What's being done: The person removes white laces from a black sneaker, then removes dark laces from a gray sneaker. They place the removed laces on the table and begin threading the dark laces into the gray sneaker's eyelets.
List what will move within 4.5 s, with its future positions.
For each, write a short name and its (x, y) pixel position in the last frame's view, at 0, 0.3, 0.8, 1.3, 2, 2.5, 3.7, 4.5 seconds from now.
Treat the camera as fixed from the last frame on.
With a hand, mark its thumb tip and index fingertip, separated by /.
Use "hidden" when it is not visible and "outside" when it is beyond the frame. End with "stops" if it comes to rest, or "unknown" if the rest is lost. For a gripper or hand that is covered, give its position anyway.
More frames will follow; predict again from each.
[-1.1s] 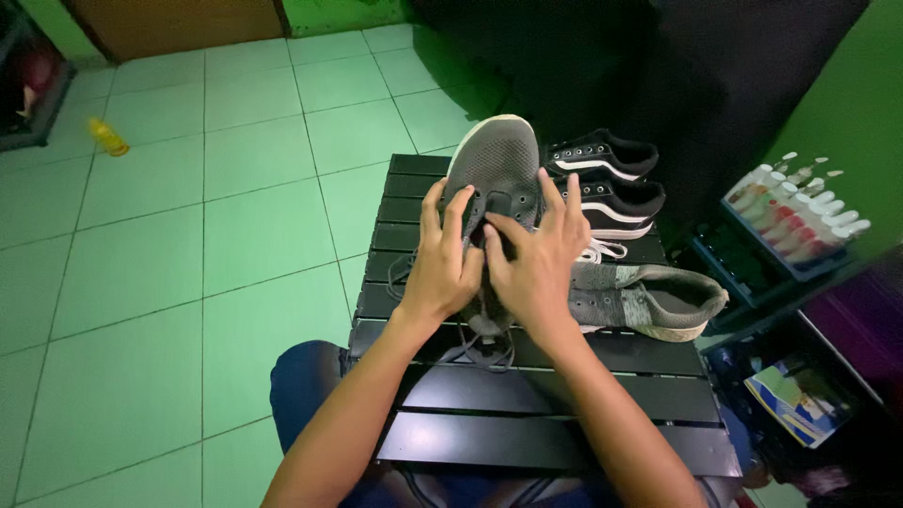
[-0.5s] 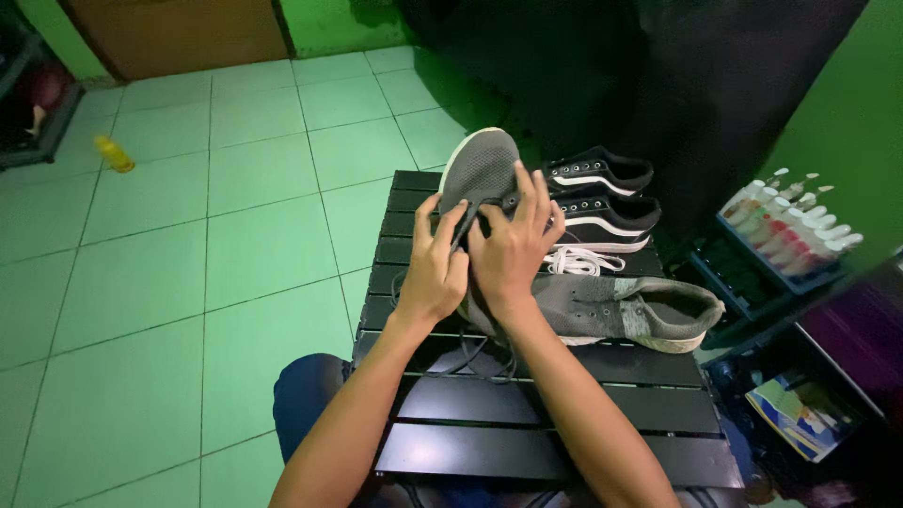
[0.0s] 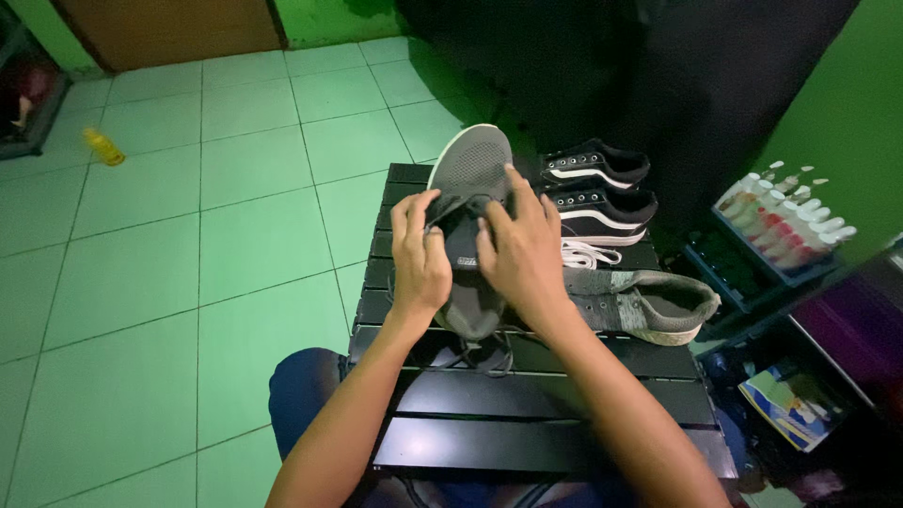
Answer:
gray knit sneaker: (468, 230) (477, 246) (485, 246) (485, 255) (490, 256) (489, 259) (485, 262) (495, 281)
dark gray shoelace: (467, 200) (477, 213) (489, 209) (499, 222) (504, 231) (505, 234) (508, 233) (515, 244)
left hand: (431, 231)/(436, 193) (452, 240)/(453, 194) (479, 235)/(480, 212) (482, 237)/(480, 224) (499, 246)/(494, 238) (499, 251)/(496, 244) (496, 240)/(492, 230) (487, 273)/(462, 228)
right hand: (484, 227)/(490, 207) (496, 229)/(507, 216) (502, 231)/(510, 216) (514, 244)/(516, 226) (521, 241)/(523, 234) (515, 245)/(518, 234) (526, 234)/(514, 222) (568, 217)/(560, 222)

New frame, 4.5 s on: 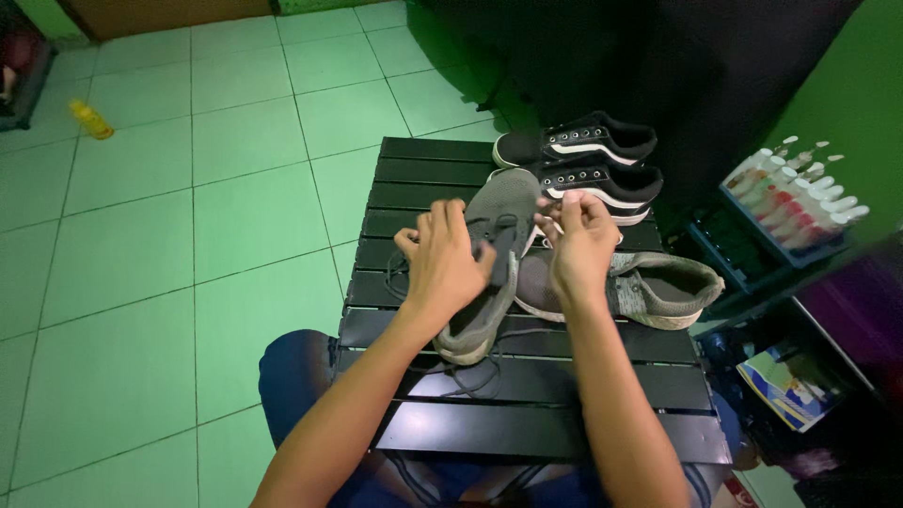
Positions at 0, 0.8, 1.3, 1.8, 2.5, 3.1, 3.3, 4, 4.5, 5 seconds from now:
gray knit sneaker: (494, 260) (475, 209) (488, 221) (479, 213) (494, 216) (630, 112) (616, 99) (589, 112) (631, 102) (660, 99)
dark gray shoelace: (515, 222) (537, 186) (499, 194) (518, 191) (488, 189) (546, 110) (547, 110) (559, 109) (587, 121) (578, 127)
left hand: (486, 252)/(460, 205) (431, 200)/(432, 184) (456, 216)/(451, 205) (436, 202)/(433, 206) (453, 208)/(446, 210) (418, 174)/(416, 165) (464, 189)/(448, 163) (546, 173)/(524, 107) (544, 177)/(528, 160) (529, 150)/(520, 178)
right hand: (571, 193)/(562, 199) (850, 233)/(825, 224) (525, 206)/(536, 199) (680, 210)/(658, 216) (559, 169)/(557, 153) (714, 42)/(724, 41) (709, 23)/outside (625, 58)/(645, 57) (702, 46)/(716, 43) (761, 38)/(794, 12)

